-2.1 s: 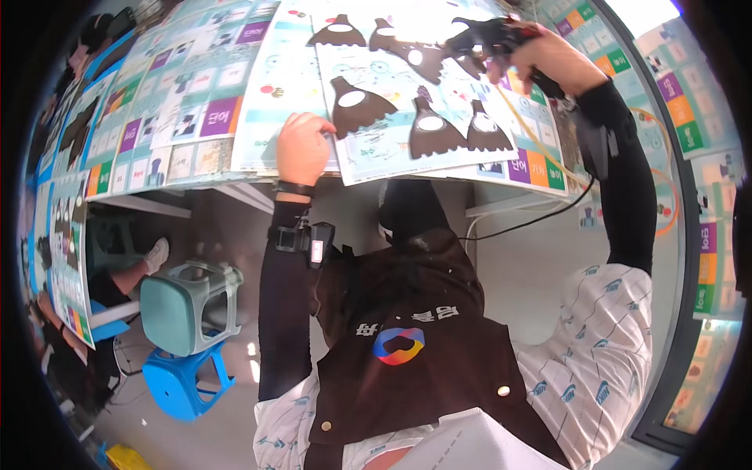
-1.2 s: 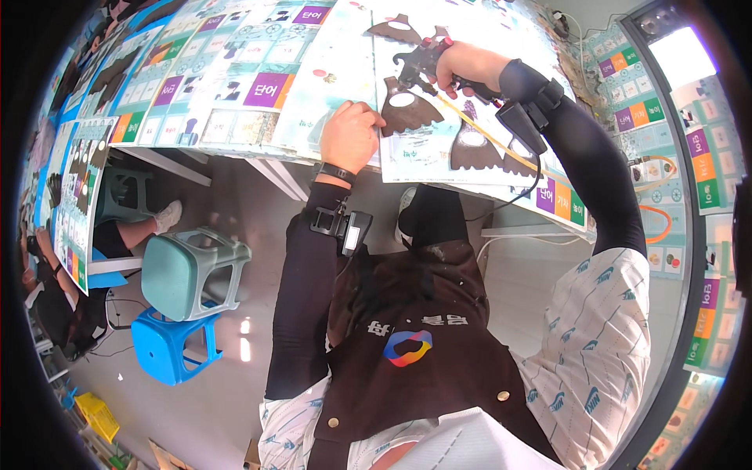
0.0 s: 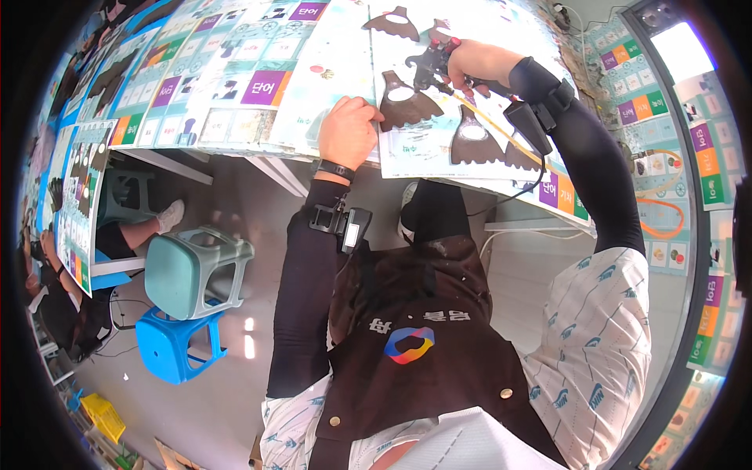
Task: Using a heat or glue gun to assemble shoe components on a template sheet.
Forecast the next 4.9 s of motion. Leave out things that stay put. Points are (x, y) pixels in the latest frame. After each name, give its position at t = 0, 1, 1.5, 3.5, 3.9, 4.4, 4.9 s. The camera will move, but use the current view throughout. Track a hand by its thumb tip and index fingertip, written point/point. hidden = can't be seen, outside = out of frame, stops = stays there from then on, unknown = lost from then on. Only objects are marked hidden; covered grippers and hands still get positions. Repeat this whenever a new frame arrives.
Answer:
black spray glue gun with hose: (437, 62) (434, 58) (517, 33) (484, 40) (497, 46) (499, 47) (486, 44)
left hand: (364, 120)/(379, 118) (361, 121)/(376, 120) (356, 122)/(369, 118) stops
right hand: (458, 81)/(456, 82) (456, 77)/(454, 79) (536, 57)/(520, 55) (500, 58)/(499, 58) (503, 55)/(500, 56) (510, 60)/(507, 61) (506, 63)/(501, 61)

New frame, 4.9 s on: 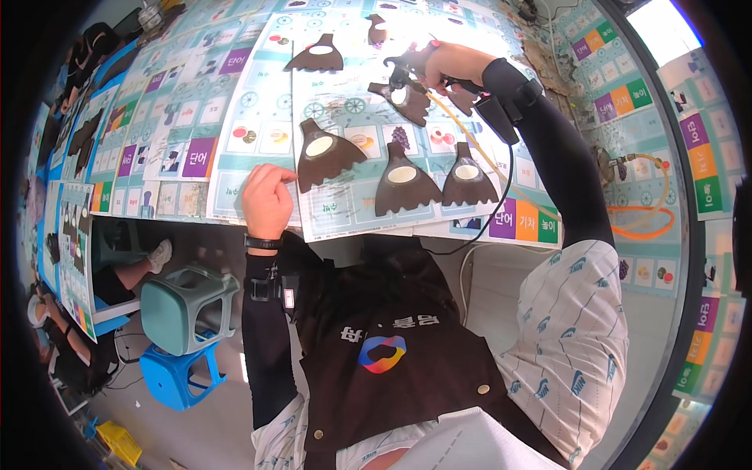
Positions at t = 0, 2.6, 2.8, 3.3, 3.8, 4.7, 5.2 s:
black spray glue gun with hose: (415, 65) (555, 100) (541, 91) (450, 61) (426, 70) (443, 72) (431, 68)
brown webbed piece with white oval: (462, 98) (442, 94) (412, 96) (420, 102) stops
left hand: (277, 181)/(289, 178) (413, 65)/(412, 62) (405, 64)/(412, 57) (381, 113)/(389, 107) (366, 119)/(392, 111) stops
right hand: (439, 83)/(435, 81) (559, 121)/(550, 121) (550, 113)/(540, 111) (464, 88)/(453, 82) (445, 84)/(445, 85) (461, 86)/(451, 82) (449, 83)/(449, 83)

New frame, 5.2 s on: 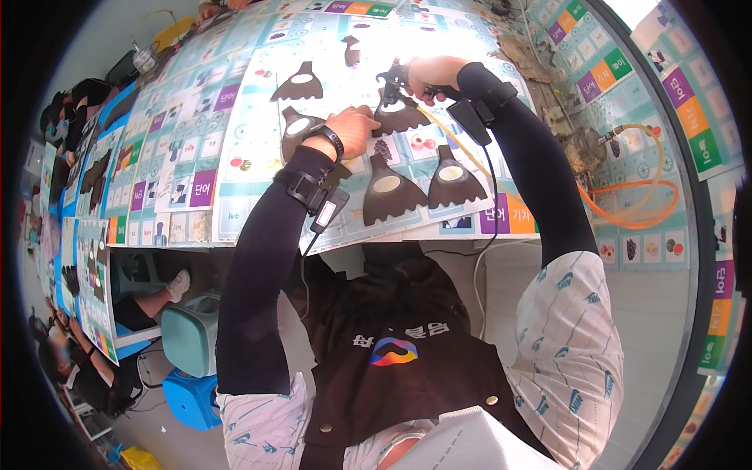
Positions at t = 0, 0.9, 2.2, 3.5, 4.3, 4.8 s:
black spray glue gun with hose: (401, 79) (405, 74) (386, 29) (300, 55) (308, 50) (311, 51)
left hand: (353, 138)/(376, 126) (351, 139)/(375, 127) (284, 93)/(272, 88) (303, 105)/(291, 102) stops
right hand: (420, 90)/(421, 90) (421, 86)/(421, 85) (408, 46)/(398, 52) (314, 62)/(315, 64) (327, 59)/(330, 57) (331, 61)/(331, 61)

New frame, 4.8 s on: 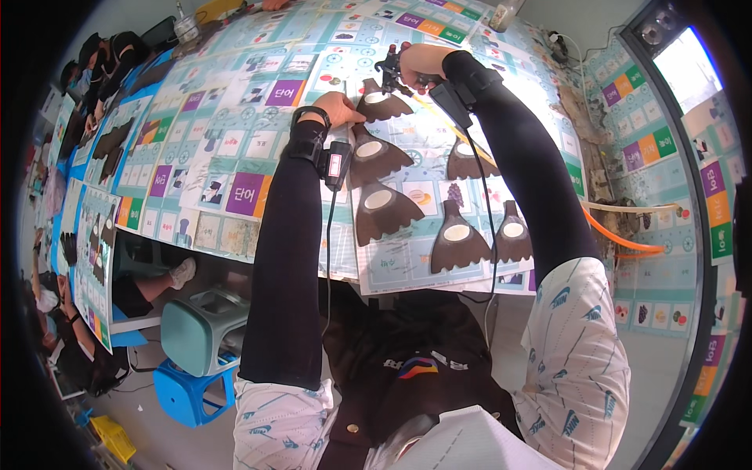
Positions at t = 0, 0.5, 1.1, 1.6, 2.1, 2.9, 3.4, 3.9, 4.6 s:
black spray glue gun with hose: (394, 67) (387, 72) (391, 62) (381, 66) (439, 43) (442, 45) (442, 46) (447, 46) (454, 48)
right hand: (414, 84)/(412, 84) (405, 86)/(405, 88) (408, 81)/(410, 81) (396, 79)/(397, 83) (458, 62)/(450, 62) (452, 56)/(455, 59) (456, 59)/(452, 60) (459, 58)/(455, 62) (457, 48)/(462, 57)

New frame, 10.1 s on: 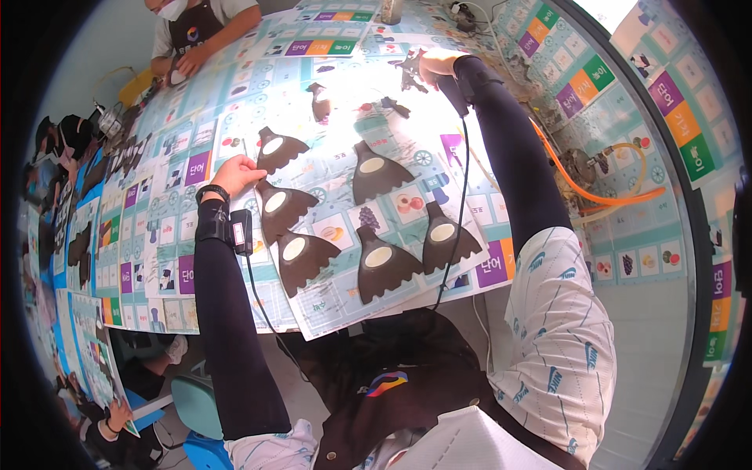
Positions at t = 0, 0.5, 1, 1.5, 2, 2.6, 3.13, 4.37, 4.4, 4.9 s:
black spray glue gun with hose: hidden (428, 75) (519, 194) hidden hidden hidden (513, 205) stops
printed template sheet: (353, 197) (353, 197) (353, 197) (353, 197) (353, 197) (353, 197) (353, 197) (332, 190) (332, 189) (313, 167)
brown webbed piece with white oval: (302, 257) (302, 257) (302, 257) (302, 257) (302, 257) (302, 257) (302, 257) (279, 241) (278, 240) (238, 235)
brown webbed piece with white oval: (383, 264) (383, 264) (383, 264) (383, 264) (383, 264) (383, 264) (383, 264) (357, 262) (356, 262) (331, 260)
brown webbed piece with white oval: (448, 240) (448, 240) (448, 240) (448, 240) (448, 240) (448, 240) (448, 240) (424, 236) (424, 235) (416, 226)
brown webbed piece with white oval: (282, 208) (282, 208) (282, 208) (282, 208) (282, 208) (282, 208) (282, 208) (267, 197) (266, 196) (226, 173)
brown webbed piece with white oval: (377, 174) (377, 174) (377, 174) (377, 174) (377, 174) (377, 174) (377, 174) (360, 169) (359, 168) (340, 141)
brown webbed piece with white oval: (277, 150) (277, 150) (277, 150) (277, 150) (277, 150) (277, 150) (277, 150) (270, 143) (269, 142) (232, 107)
brown webbed piece with white oval: (322, 103) (322, 103) (322, 103) (322, 103) (322, 103) (320, 110) (304, 135) (307, 135) (306, 134) (292, 100)
brown webbed piece with white oval: (396, 107) (396, 107) (396, 107) (396, 107) (396, 107) (396, 107) (396, 107) (381, 119) (382, 119) (352, 75)
left hand: (264, 174)/(254, 170) (262, 173)/(253, 169) (220, 272)/(220, 263) (274, 387)/(269, 378) (285, 386)/(281, 378) (298, 378)/(296, 371) (311, 352)/(307, 338) (274, 315)/(276, 306) (275, 314)/(277, 303) (246, 319)/(245, 295)

